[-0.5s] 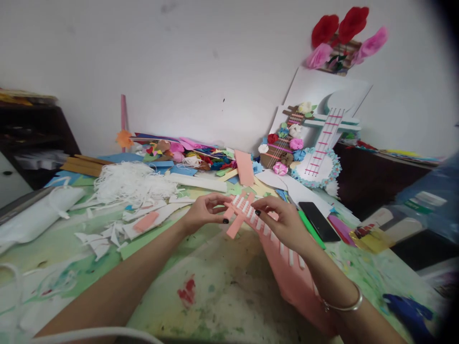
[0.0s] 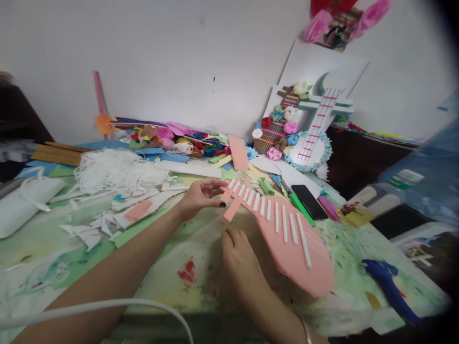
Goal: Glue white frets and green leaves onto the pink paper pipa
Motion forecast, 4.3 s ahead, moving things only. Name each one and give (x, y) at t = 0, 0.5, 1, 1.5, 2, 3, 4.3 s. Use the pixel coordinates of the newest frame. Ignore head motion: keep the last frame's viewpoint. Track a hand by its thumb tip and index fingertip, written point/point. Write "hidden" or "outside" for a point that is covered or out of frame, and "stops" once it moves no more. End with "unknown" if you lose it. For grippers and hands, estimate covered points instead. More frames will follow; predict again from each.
pink paper pipa: (280, 229) (281, 233) (284, 246) (272, 222) (266, 219) stops
left hand: (225, 204)/(227, 186) (225, 206)/(228, 187) (231, 211)/(233, 187) (234, 211)/(236, 186) (234, 211)/(235, 185) (233, 212)/(235, 187) (234, 216)/(236, 186)

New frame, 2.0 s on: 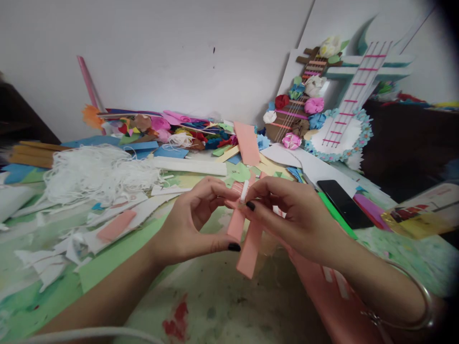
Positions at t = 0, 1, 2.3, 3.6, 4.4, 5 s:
left hand: (241, 245)/(243, 196) (240, 247)/(242, 199) (241, 254)/(244, 199) (242, 257)/(245, 199) (244, 255)/(246, 200) (244, 251)/(246, 200)
right hand: (257, 203)/(248, 208) (258, 212)/(248, 214) (262, 215)/(250, 217) (263, 218)/(251, 226) (262, 222)/(249, 225) (268, 223)/(257, 229)

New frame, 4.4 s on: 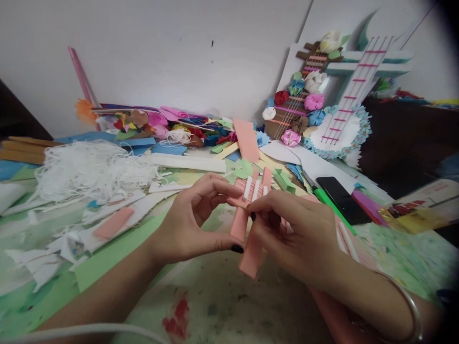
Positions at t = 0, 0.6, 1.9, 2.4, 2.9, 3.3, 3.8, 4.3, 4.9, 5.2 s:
pink paper pipa: (305, 263) (305, 263) (320, 253) (332, 259) (334, 263) (342, 282) (336, 269) (391, 244) (415, 245) (416, 246)
left hand: (246, 251)/(248, 196) (246, 248)/(248, 196) (242, 240)/(244, 197) (240, 238)/(242, 197) (239, 237)/(241, 199) (240, 240)/(242, 199) (216, 234)/(232, 174) (224, 219)/(227, 229) (223, 217)/(225, 233) (223, 215)/(226, 229)

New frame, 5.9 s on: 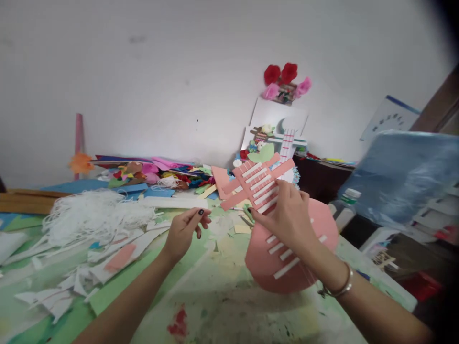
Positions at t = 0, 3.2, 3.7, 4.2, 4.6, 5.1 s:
pink paper pipa: (278, 229) (255, 165) stops
right hand: (253, 207)/(271, 185) (326, 152)/(323, 146) unknown

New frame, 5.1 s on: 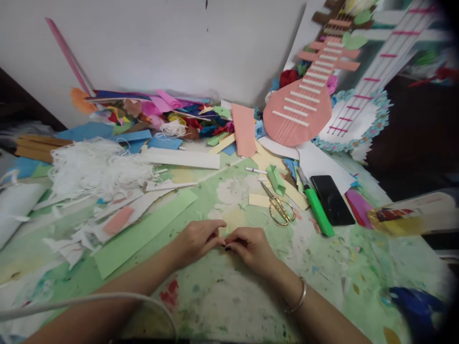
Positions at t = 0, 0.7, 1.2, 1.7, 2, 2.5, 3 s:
gold scissors: (278, 205) (278, 205) (278, 205) (278, 205) (278, 205) (273, 198) (257, 212)
left hand: (223, 239)/(225, 227) (224, 244)/(225, 234) (226, 243)/(220, 238) (223, 235)/(219, 234) (210, 220)/(218, 219) (206, 217)/(210, 218) (211, 217)/(210, 218)
right hand: (228, 243)/(225, 247) (238, 252)/(226, 256) (238, 247)/(229, 252) (245, 239)/(242, 246) (263, 216)/(263, 227) (276, 207)/(273, 197) (266, 217)/(257, 212)

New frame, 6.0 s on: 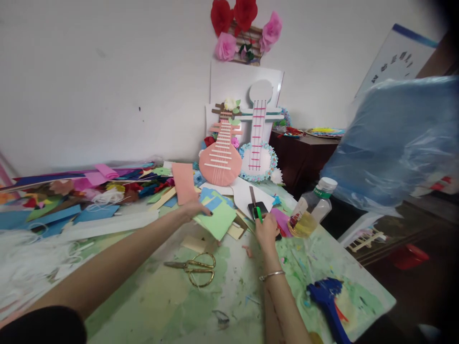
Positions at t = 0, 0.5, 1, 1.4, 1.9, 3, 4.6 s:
gold scissors: (194, 268) (194, 268) (185, 264) (203, 248) (218, 236) (209, 230) (195, 241)
green utility knife: (257, 211) (245, 220) (238, 230) stops
stack of blue and green paper: (214, 212) (119, 247) (112, 247) stops
light green paper sheet: (219, 219) (140, 248) (144, 245) (146, 244) (146, 246) (146, 246) (163, 240)
left hand: (215, 212)/(206, 194) (131, 245)/(115, 227) (124, 247)/(114, 232) (123, 246)/(111, 231) (139, 259)/(122, 256) (143, 257)/(126, 251) (136, 261)/(147, 247)
right hand: (260, 220)/(260, 218) (248, 222)/(245, 218) (185, 273)/(185, 260) (205, 255)/(204, 254) (214, 240)/(215, 236) (203, 237)/(203, 233) (172, 255)/(181, 256)

